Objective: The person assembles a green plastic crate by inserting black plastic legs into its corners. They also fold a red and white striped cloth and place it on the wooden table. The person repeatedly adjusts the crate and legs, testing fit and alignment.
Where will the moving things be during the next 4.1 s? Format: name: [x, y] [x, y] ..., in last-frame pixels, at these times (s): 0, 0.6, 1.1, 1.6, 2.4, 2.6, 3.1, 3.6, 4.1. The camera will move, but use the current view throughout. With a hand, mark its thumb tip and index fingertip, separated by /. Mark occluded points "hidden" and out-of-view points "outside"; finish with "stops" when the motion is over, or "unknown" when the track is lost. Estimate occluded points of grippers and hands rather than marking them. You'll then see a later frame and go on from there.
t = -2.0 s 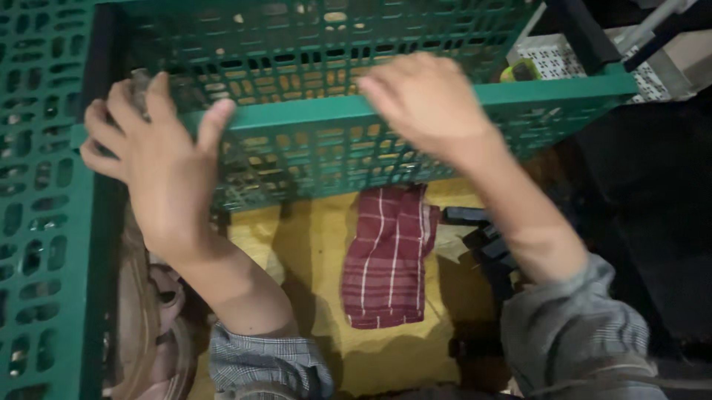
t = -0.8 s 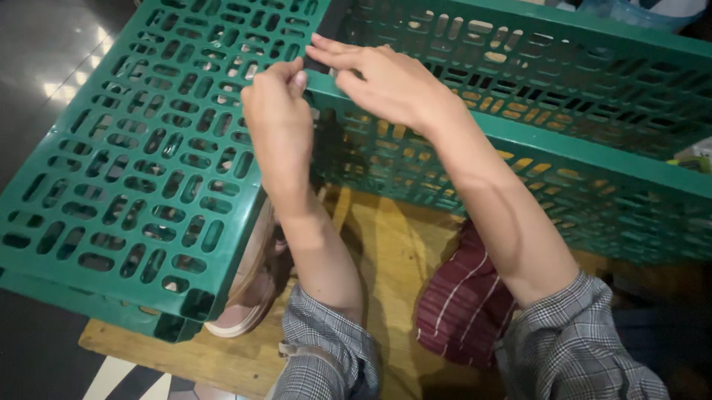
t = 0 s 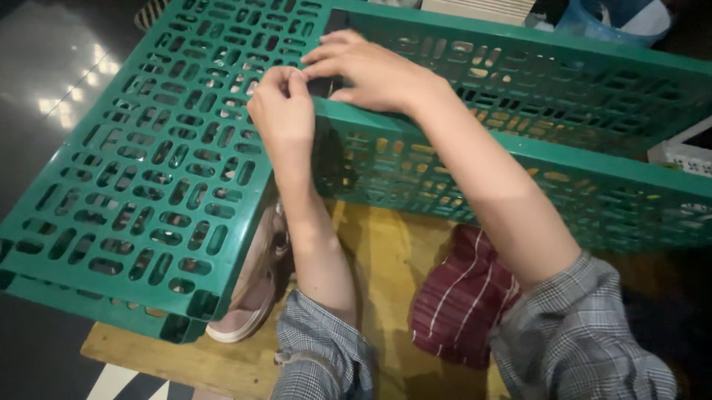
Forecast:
green perforated plastic shelf panel: [512, 187] [499, 178] [510, 177] [524, 164] [498, 168] [504, 165] [500, 161] [497, 162] [503, 155]
left hand: [295, 74]/[297, 76] [280, 73]/[287, 81] [291, 81]/[294, 84] [474, 108]/[467, 103] [552, 149]/[541, 117] [553, 145]/[544, 118] [542, 137]/[536, 115] [540, 137]/[534, 114] [521, 137]/[515, 105]
right hand: [334, 103]/[304, 76] [323, 86]/[306, 81] [367, 84]/[348, 50] [684, 190]/[702, 174] [617, 228]/[656, 204] [622, 235]/[648, 214] [622, 241]/[632, 226] [622, 247]/[629, 229] [687, 223]/outside

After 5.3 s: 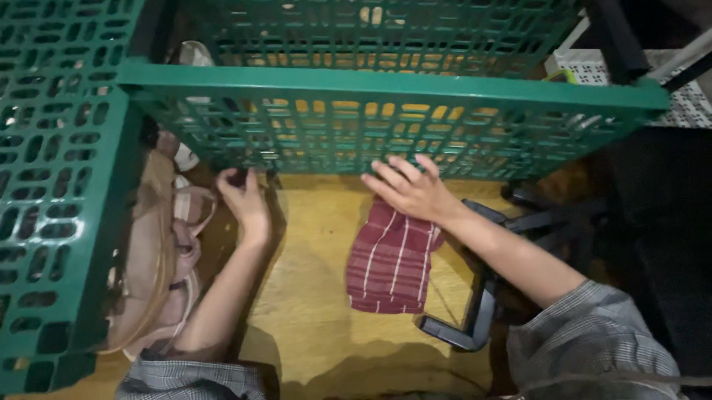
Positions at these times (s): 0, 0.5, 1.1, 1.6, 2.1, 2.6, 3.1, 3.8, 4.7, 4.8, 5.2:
green perforated plastic shelf panel: [378, 122] [391, 129] [415, 125] [423, 132] [421, 133] [422, 145] [425, 151] [420, 135] [248, 115] [188, 136] outside
left hand: [254, 171]/[235, 169] [258, 160]/[211, 162] [267, 168]/[215, 160] [246, 199]/[255, 193] [261, 188]/[253, 177] [250, 184]/[257, 178] [270, 239]/[255, 211] [256, 226]/[246, 207] [227, 330]/[257, 290] [205, 332]/[236, 294] [158, 309]/[104, 237]
right hand: [380, 185]/[368, 175] [335, 215]/[316, 207] [317, 212]/[292, 193] [311, 214]/[291, 199] [302, 221]/[294, 207] [303, 240]/[295, 229] [305, 245]/[294, 232] [382, 217]/[360, 204] [321, 169]/[301, 184] [290, 146]/[261, 173] [157, 121]/[88, 97]

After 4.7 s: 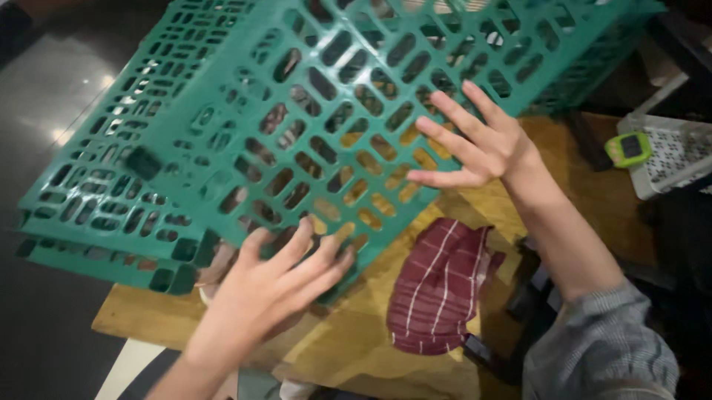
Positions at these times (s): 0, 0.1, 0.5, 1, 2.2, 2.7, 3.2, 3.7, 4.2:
green perforated plastic shelf panel: [356, 106] [305, 115] [168, 103] [184, 98] [279, 139] hidden hidden hidden hidden
black straight plastic leg: [586, 254] [586, 254] [586, 254] [586, 254] [586, 254] [620, 234] [594, 209] [608, 218] [601, 219]
black straight plastic leg: hidden hidden hidden hidden hidden [603, 252] [665, 241] [578, 238] [572, 234]
black straight plastic leg: hidden hidden hidden hidden hidden hidden [643, 337] [643, 337] [661, 336]
left hand: [313, 282]/[348, 250] [297, 278]/[332, 249] [261, 252]/[240, 181] [275, 243]/[246, 167] [497, 303]/[511, 295] [557, 297]/[576, 266] [553, 265]/[544, 214] [559, 280]/[562, 226] [555, 273]/[552, 224]
right hand: [419, 158]/[406, 164] [399, 133]/[378, 149] [293, 97]/[260, 69] [289, 133]/[251, 114] [582, 227]/[579, 197] [602, 265]/[615, 228] [649, 255]/[685, 241] [586, 270]/[616, 242] [646, 331]/[651, 315]

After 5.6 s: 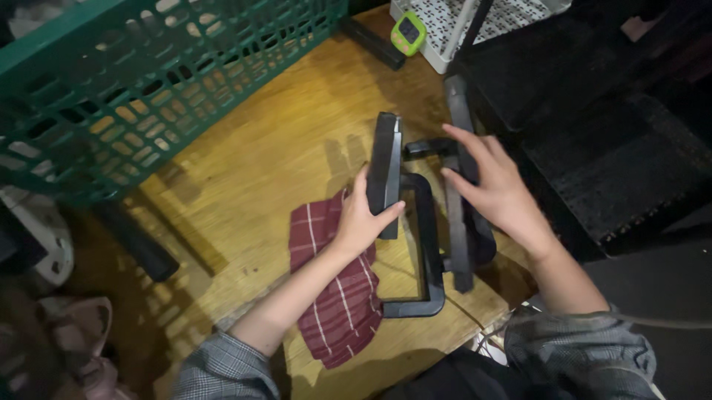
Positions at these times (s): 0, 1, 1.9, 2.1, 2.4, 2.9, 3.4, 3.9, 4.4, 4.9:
black straight plastic leg: [382, 172] [388, 175] hidden hidden hidden [565, 148] stops
black straight plastic leg: [392, 167] [397, 173] hidden hidden hidden [584, 169] stops
black straight plastic leg: [463, 178] [486, 188] [591, 185] [586, 172] [590, 178] [597, 186] stops
black U-shaped plastic handle: [429, 244] [429, 244] [429, 244] [429, 244] [429, 244] [428, 247] [452, 229] [462, 247] [448, 135] [459, 89]
black U-shaped plastic handle: [473, 206] [473, 206] [473, 206] [473, 206] [473, 206] [473, 206] [483, 195] [474, 202] [466, 113] [488, 98]
left hand: [402, 205]/[369, 161] [405, 209]/[378, 164] [603, 173]/[578, 125] [594, 175]/[562, 136] [566, 173]/[547, 137] [392, 153]/[395, 146] [372, 153]/[372, 149] [372, 153]/[375, 149] [335, 133]/[338, 130] [407, 162]/[381, 109]
right hand: [450, 179]/[454, 132] [477, 206]/[485, 159] [589, 183]/[627, 159] [548, 185]/[601, 160] [545, 191]/[594, 161] [406, 266]/[418, 222] [445, 242]/[461, 198] [458, 261]/[466, 227] [441, 144]/[463, 125] [473, 70]/[500, 93]

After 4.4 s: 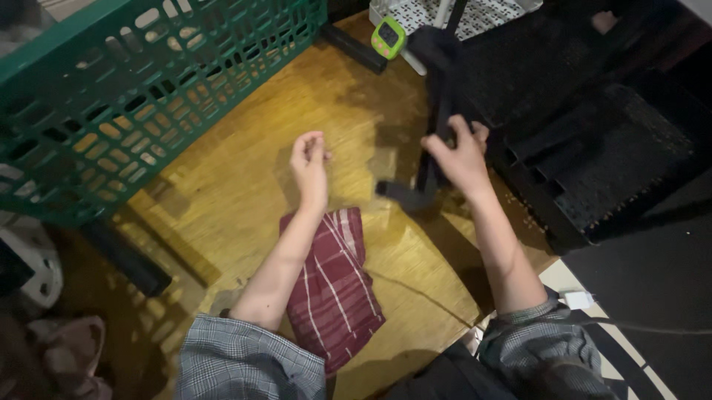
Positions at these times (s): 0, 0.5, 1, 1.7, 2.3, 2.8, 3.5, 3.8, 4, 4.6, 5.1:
black U-shaped plastic handle: [432, 133] [440, 89] [454, 64] [429, 69] [489, 53] [492, 41] [502, 49] hidden hidden hidden hidden
black U-shaped plastic handle: [447, 111] [468, 95] [471, 88] [452, 81] [474, 82] [472, 79] [458, 57] [468, 50] [489, 60] hidden hidden
left hand: [322, 139]/[325, 136] [392, 161]/[364, 112] [440, 93]/[443, 82] [379, 79]/[386, 39] [440, 72]/[436, 46] [444, 69]/[451, 49] [478, 94]/[482, 70] [493, 95]/[487, 67] [488, 92]/[485, 62] [312, 181]/[315, 173] [158, 266]/[132, 249]
right hand: [425, 142]/[445, 123] [450, 70]/[480, 90] [457, 79]/[487, 83] [430, 89]/[479, 67] [434, 79]/[496, 73] [439, 68]/[499, 78] [435, 78]/[490, 71] [437, 81]/[487, 67] [437, 82]/[484, 65] [316, 146]/[313, 118] [249, 225]/[239, 224]

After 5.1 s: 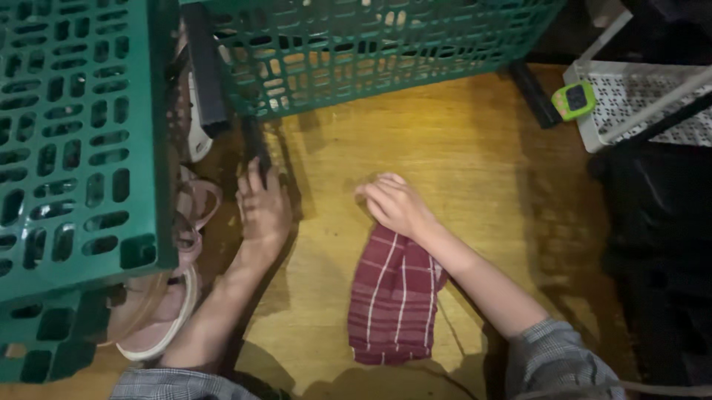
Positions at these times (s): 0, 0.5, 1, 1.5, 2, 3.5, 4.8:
green shelf panel with black legs: [367, 44] [354, 55] [346, 64] [344, 70] [335, 59] [345, 76] [358, 93]
red and white striped cloth: [394, 294] [394, 294] [394, 294] [394, 294] [394, 294] [394, 294] [351, 294]
left hand: [281, 189]/[273, 166] [273, 204]/[266, 183] [290, 236]/[285, 230] [295, 240]/[292, 225] [341, 248]/[319, 228] [313, 214]/[299, 194] [529, 245]/[534, 237]
right hand: [369, 197]/[362, 191] [390, 174]/[382, 167] [371, 154]/[375, 113] [385, 97]/[390, 90] [390, 78]/[393, 65] [364, 242]/[367, 215] [481, 242]/[476, 225]

